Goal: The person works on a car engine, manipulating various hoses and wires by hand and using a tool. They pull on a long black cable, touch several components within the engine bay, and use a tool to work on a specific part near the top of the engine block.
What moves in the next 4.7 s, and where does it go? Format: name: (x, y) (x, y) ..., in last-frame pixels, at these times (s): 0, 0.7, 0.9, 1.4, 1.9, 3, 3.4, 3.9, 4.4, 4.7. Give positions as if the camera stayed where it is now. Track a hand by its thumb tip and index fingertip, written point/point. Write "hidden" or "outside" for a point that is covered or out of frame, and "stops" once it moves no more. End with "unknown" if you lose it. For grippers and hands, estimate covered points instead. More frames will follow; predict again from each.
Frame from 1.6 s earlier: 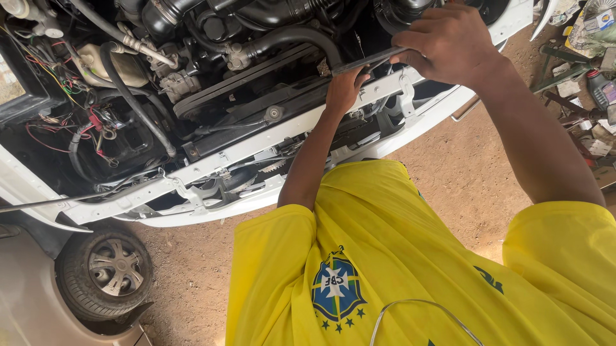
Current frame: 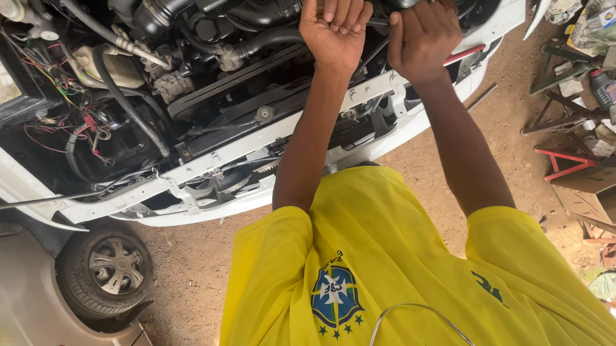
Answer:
black T-handle socket wrench: (377, 21) (384, 18) (401, 57) (383, 22) (387, 58) (391, 29) (387, 42) (379, 43) (386, 39) (375, 44)
left hand: outside/(326, 22) (350, 53)/(357, 81) (364, 64)/(367, 38) (374, 58)/(376, 58) (385, 72)/(385, 65) (378, 61)/(385, 54) (381, 62)/(384, 52) (380, 59)/(381, 50) (383, 64)/(376, 60) (385, 61)/(368, 65)
right hand: (401, 12)/(401, 20) outside (414, 18)/outside (393, 74)/(360, 80) (393, 45)/(380, 37) (395, 24)/outside (396, 34)/(392, 27) (394, 36)/(372, 15) (391, 18)/(395, 6) (379, 43)/(409, 44)

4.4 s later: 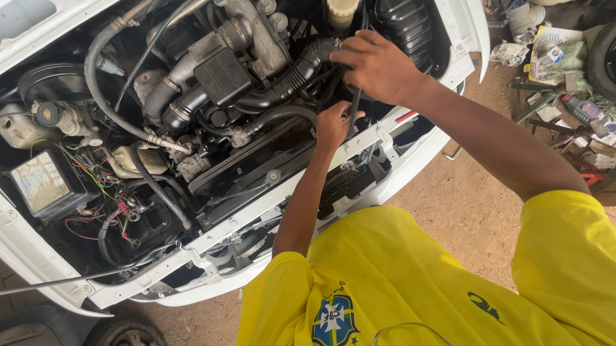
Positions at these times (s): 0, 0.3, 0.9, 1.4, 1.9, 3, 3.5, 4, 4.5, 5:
black T-handle socket wrench: (357, 94) (350, 99) (352, 91) (355, 101) (349, 95) (371, 79) (388, 98) (409, 120) (435, 147) (410, 182)
left hand: (362, 113)/(355, 110) (363, 110)/(349, 115) (356, 109)/(351, 102) (362, 111)/(353, 108) (356, 110)/(357, 104) (341, 126)/(342, 114) (339, 123)/(341, 114) (344, 118)/(341, 110) (349, 129)/(345, 122) (346, 132)/(343, 124)
right hand: (355, 80)/(355, 72) (350, 99)/(375, 96) (363, 85)/(352, 80) (356, 91)/(347, 87) (354, 93)/(341, 84) (376, 62)/(380, 59) unknown

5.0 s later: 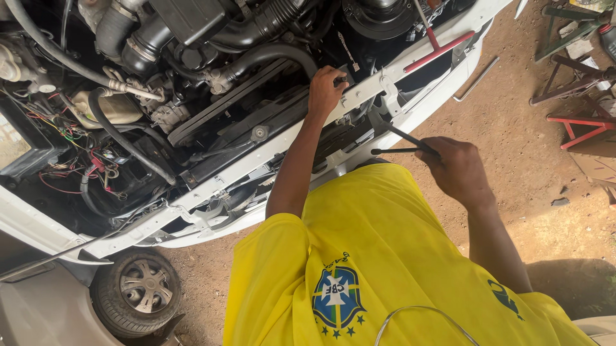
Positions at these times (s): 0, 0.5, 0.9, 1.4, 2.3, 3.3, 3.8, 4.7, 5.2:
black T-handle socket wrench: (414, 146) (398, 155) (394, 154) (391, 156) (374, 155) (266, 141) (236, 137) (181, 144) (188, 155)
left hand: (348, 85)/(344, 76) (346, 84)/(353, 69) (351, 83)/(355, 75) (347, 80)/(351, 80) (314, 174)/(318, 164) unknown
right hand: (416, 152)/(422, 144) (403, 161)/(405, 152) (399, 162)/(401, 155) (399, 163)/(400, 156) (379, 167)/(380, 156) unknown

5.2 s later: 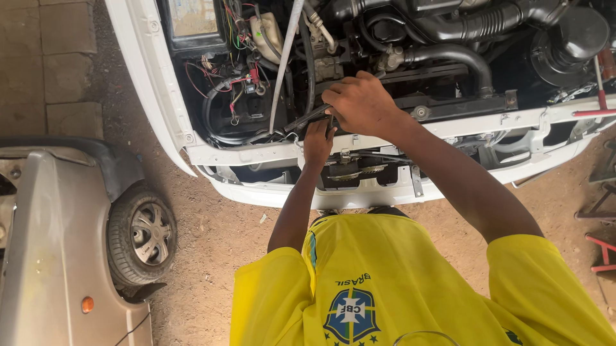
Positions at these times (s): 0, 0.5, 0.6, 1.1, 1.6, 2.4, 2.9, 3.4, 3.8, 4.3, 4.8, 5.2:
black T-handle socket wrench: (322, 111) (320, 97) (322, 109) (319, 106) (317, 106) (314, 101) (301, 100) (308, 108) (303, 103) (305, 93) (326, 97) (324, 97)
left hand: (336, 131)/(330, 123) (332, 126)/(329, 118) (333, 129)/(326, 118) (336, 134)/(329, 130) (319, 122)/(320, 119) (261, 116)/(277, 135) (271, 142)/(297, 151) (279, 126)/(291, 94) (309, 31)/(311, 59) (277, 35)/(287, 61) (289, 139)/(313, 140) (287, 98)/(304, 87)
right hand: (332, 113)/(338, 106) (314, 106)/(360, 73) (316, 97)/(349, 82) (302, 98)/(322, 93) (302, 103)/(322, 93) (353, 51)/(351, 72) (293, 40)/(310, 55) (300, 117)/(326, 92) (301, 111)/(304, 122) (313, 99)/(321, 121) (322, 45)/(331, 55) (318, 49)/(311, 35)

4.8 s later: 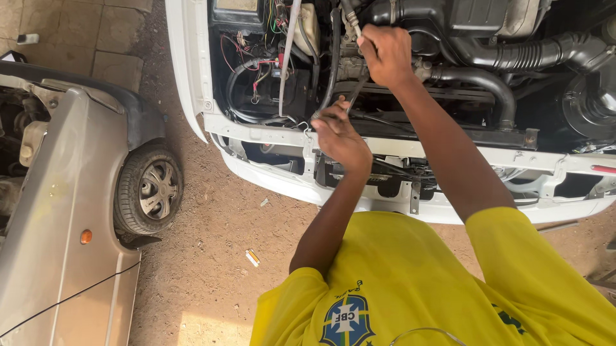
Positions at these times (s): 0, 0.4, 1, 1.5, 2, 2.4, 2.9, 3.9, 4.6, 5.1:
black T-handle socket wrench: (357, 90) (353, 92) (347, 91) (340, 78) (351, 94) (345, 84) (345, 87) (345, 82) (353, 77) (355, 101)
left hand: (314, 125)/(337, 130) (319, 85)/(336, 78) (359, 25)/(366, 39) (290, 71)/(307, 82) (353, 119)/(366, 139) (308, 85)/(325, 87) (291, 44)/(304, 61) (331, 34)/(344, 48) (340, 109)/(347, 123) (362, 118)/(352, 104)
right hand: (362, 40)/(369, 51) (357, 43)/(352, 29) (351, 106)/(339, 114) (365, 51)/(368, 69) (336, 35)/(356, 47) (342, 101)/(355, 110) (368, 80)/(373, 98) (344, 50)/(357, 55) (356, 31)/(362, 47) (321, 61)/(336, 57)

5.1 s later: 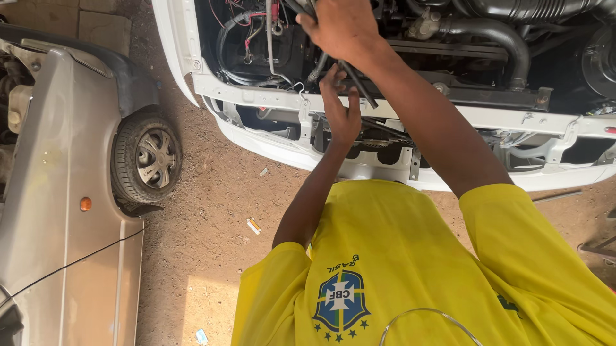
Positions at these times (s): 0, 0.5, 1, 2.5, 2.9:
black T-handle socket wrench: (342, 62) (348, 38) (346, 37) (393, 82) (392, 82)
left hand: (351, 82)/(339, 66) (338, 84)/(334, 71) (335, 89)/(332, 80) (330, 85)/(324, 85) (327, 84)/(329, 82)
right hand: (302, 18)/(320, 12) (346, 38)/(349, 40) (337, 32)/(338, 37) (392, 88)/(397, 87) (390, 88)/(396, 89)

